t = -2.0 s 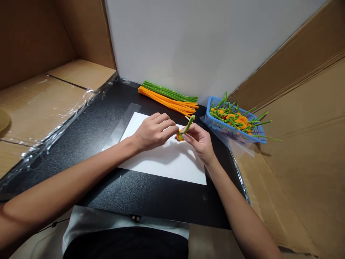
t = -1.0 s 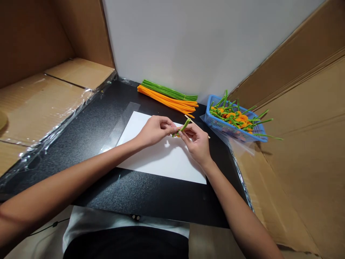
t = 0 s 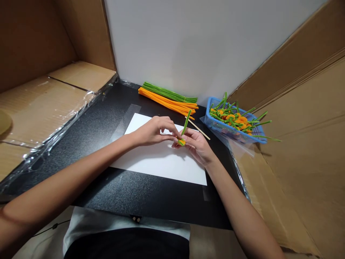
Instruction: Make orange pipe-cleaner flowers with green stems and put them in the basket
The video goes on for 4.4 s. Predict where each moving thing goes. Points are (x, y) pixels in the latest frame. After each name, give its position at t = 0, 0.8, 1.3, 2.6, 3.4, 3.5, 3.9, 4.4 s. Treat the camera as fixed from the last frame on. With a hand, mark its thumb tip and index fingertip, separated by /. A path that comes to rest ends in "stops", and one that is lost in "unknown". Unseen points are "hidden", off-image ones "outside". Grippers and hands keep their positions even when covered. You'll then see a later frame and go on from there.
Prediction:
left hand: (178, 141)/(181, 140) (178, 136)/(178, 137) (179, 134)/(179, 133) (175, 135)/(176, 138) (179, 129)/(176, 133) (179, 128)/(177, 130) (183, 133)/(180, 129) (182, 134)/(179, 130)
right hand: (181, 137)/(178, 137) (181, 136)/(180, 134) (181, 134)/(182, 132) (179, 134)/(179, 136) (180, 132)/(182, 134) (181, 130)/(183, 132) stops

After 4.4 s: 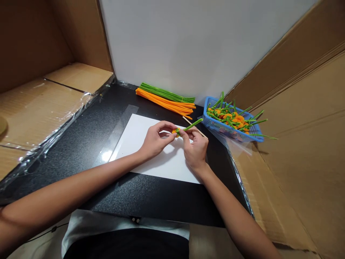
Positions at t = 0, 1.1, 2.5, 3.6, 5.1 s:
orange pipe-cleaner flower with green stem: (184, 129) (172, 131) (178, 137) stops
left hand: (179, 134)/(176, 130) (173, 125)/(179, 127) (174, 136)/(173, 135) (176, 134)/(176, 134) (176, 132)/(178, 132)

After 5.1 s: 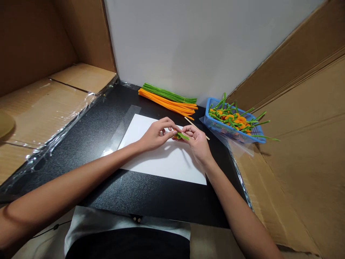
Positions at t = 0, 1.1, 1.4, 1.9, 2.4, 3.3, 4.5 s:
orange pipe-cleaner flower with green stem: (181, 136) (177, 132) (177, 130) (177, 131) (179, 133) (182, 142) (178, 132)
left hand: (178, 132)/(180, 133) (175, 130)/(174, 131) (176, 129)/(174, 130) (177, 129)/(173, 132) (182, 131)/(177, 131) (179, 133)/(178, 135) (178, 128)/(174, 131)
right hand: (179, 132)/(183, 133) (177, 131)/(178, 133) (178, 133)/(178, 132) (183, 134)/(177, 136) (185, 135)/(176, 135) (177, 132)/(178, 141) (177, 133)/(175, 134)

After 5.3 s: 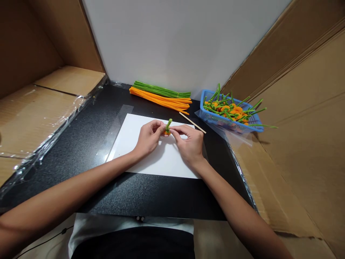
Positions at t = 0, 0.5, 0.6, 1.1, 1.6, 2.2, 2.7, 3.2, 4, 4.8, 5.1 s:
orange pipe-cleaner flower with green stem: (168, 129) (170, 125) (171, 127) (171, 132) (171, 135) (166, 130) (179, 128) (176, 127) (171, 126) (280, 78) hidden
left hand: (170, 124)/(166, 129) (169, 124)/(167, 125) (170, 125)/(167, 124) (172, 126)/(166, 124) (169, 127)/(166, 124) (166, 120)/(163, 118) (170, 123)/(169, 123) (168, 121)/(167, 125) (174, 132)/(169, 118) (156, 103)/(153, 107) (155, 106)/(155, 108)
right hand: (171, 129)/(167, 129) (168, 131)/(169, 123) (168, 131)/(169, 124) (171, 128)/(173, 128) (169, 129)/(172, 133) (172, 129)/(174, 127) (177, 124)/(173, 120) (182, 122)/(180, 115) (177, 126)/(173, 127) (277, 86)/(270, 85) (197, 100)/(193, 98)

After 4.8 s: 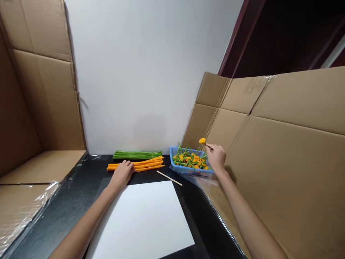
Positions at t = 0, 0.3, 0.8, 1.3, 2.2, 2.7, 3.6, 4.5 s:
orange pipe cleaner: hidden hidden hidden (136, 169) (138, 175) (118, 173) (100, 167) (133, 158)
orange pipe cleaner: hidden hidden hidden (138, 168) (140, 175) (120, 174) (103, 168) (147, 196)
left hand: (136, 168)/(134, 172) (135, 172)/(135, 174) (134, 171)/(134, 171) (129, 168)/(131, 170) (127, 141)/(129, 152) (83, 129)/(87, 137) (150, 172)/(148, 168) (144, 151)/(146, 153)
right hand: (205, 147)/(203, 146) (167, 161)/(164, 160) (145, 167)/(143, 170) (159, 165)/(158, 173) (149, 183)/(150, 201) (141, 196)/(149, 210) (143, 177)/(148, 191) (162, 146)/(154, 147)

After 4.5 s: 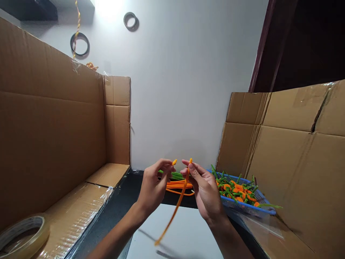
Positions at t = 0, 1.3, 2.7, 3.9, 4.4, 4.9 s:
orange pipe cleaner: (166, 171) (144, 193) (141, 187) (150, 186) (154, 181) (143, 193)
orange pipe cleaner: (177, 206) (200, 207) (205, 197) (220, 192) (211, 188) (203, 190)
left hand: (174, 166)/(175, 168) (180, 177)/(184, 173) (178, 177)/(183, 178) (178, 174)/(177, 178) stops
right hand: (188, 163)/(183, 164) (184, 176)/(179, 171) (189, 179)/(181, 175) (180, 178)/(177, 179) (179, 180)/(176, 180) (182, 177)/(178, 182)

